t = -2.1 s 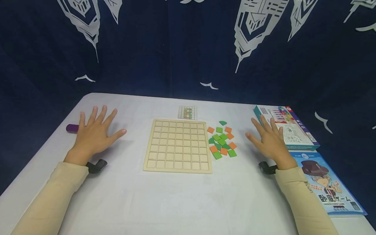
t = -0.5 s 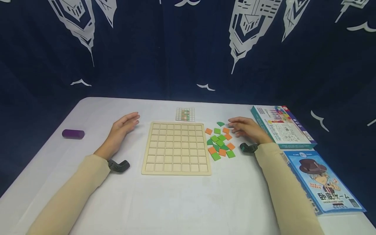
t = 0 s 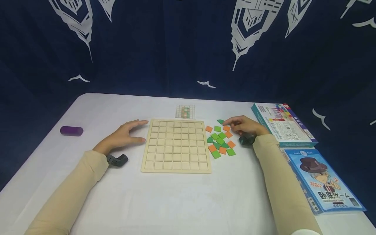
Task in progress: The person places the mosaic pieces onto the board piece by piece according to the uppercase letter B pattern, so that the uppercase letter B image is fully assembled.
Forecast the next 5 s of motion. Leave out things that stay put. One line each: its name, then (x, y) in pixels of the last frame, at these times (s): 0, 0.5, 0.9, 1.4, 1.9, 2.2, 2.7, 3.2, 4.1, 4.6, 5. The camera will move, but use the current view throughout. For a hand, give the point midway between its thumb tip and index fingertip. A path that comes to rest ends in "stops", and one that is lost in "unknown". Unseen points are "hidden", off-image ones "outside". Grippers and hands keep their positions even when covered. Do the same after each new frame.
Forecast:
orange square tile: (226, 129) (227, 128) (227, 127) (228, 124) (222, 120) (216, 119) (206, 120) (196, 121) (180, 122) (173, 124) (171, 128)
right hand: (231, 127) (231, 128) (233, 128) (233, 126) (228, 122) (222, 121) (212, 121) (202, 123) (186, 123) (179, 124) (177, 128)

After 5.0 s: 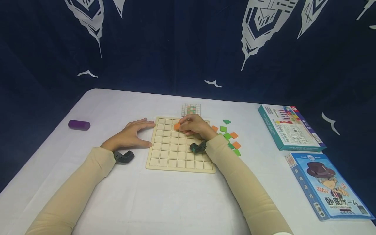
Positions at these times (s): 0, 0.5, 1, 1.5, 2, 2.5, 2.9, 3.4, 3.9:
right hand: (183, 126) (181, 128) (182, 127) (195, 124) (211, 120) (226, 115) (235, 116) (233, 122) (230, 127)

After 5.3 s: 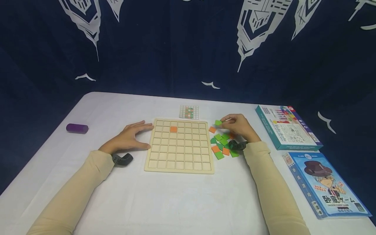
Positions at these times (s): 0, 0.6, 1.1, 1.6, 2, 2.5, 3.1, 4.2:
light green square tile: (218, 123) (207, 121) (199, 120) (187, 119) (184, 122) (182, 128) stops
right hand: (225, 125) (213, 123) (206, 122) (194, 120) (190, 123) (188, 129) stops

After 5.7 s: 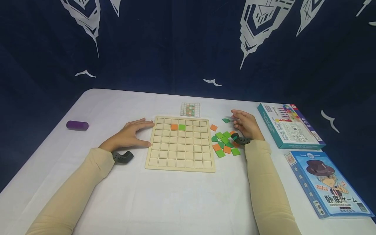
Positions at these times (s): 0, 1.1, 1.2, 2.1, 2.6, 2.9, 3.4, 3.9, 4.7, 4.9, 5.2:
dark green quarter-circle tile: (226, 120) (226, 120) (226, 120) (220, 116) (209, 118) (203, 120) (195, 122) (191, 126) stops
right hand: (236, 113) (231, 122) (231, 121) (226, 116) (215, 117) (208, 119) (201, 122) (196, 125) (194, 127) (194, 127) (198, 128)

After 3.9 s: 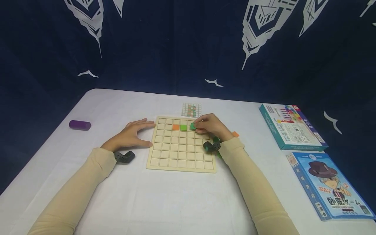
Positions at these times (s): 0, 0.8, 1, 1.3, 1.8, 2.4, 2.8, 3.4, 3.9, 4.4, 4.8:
light green square tile: (222, 154) (222, 154) (222, 154) (222, 154) (222, 154) (222, 154) (222, 154) (222, 155) (222, 156) (219, 150) (209, 143)
right hand: (198, 126) (196, 128) (196, 127) (200, 128) (218, 136) (229, 145) (229, 152) (230, 156) (230, 157) (227, 152) (217, 145)

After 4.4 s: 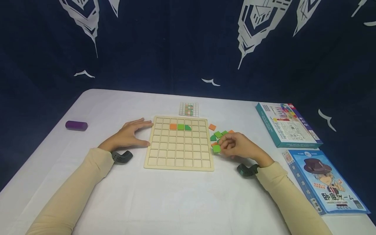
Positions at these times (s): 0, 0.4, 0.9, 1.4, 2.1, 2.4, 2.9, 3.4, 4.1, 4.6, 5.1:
light green square tile: (216, 149) (206, 142) (194, 136) (184, 130) (175, 132) stops
right hand: (224, 150) (214, 144) (201, 136) (190, 131) (181, 132) (180, 132) (179, 133) (184, 126) (211, 112) (224, 112) (222, 117)

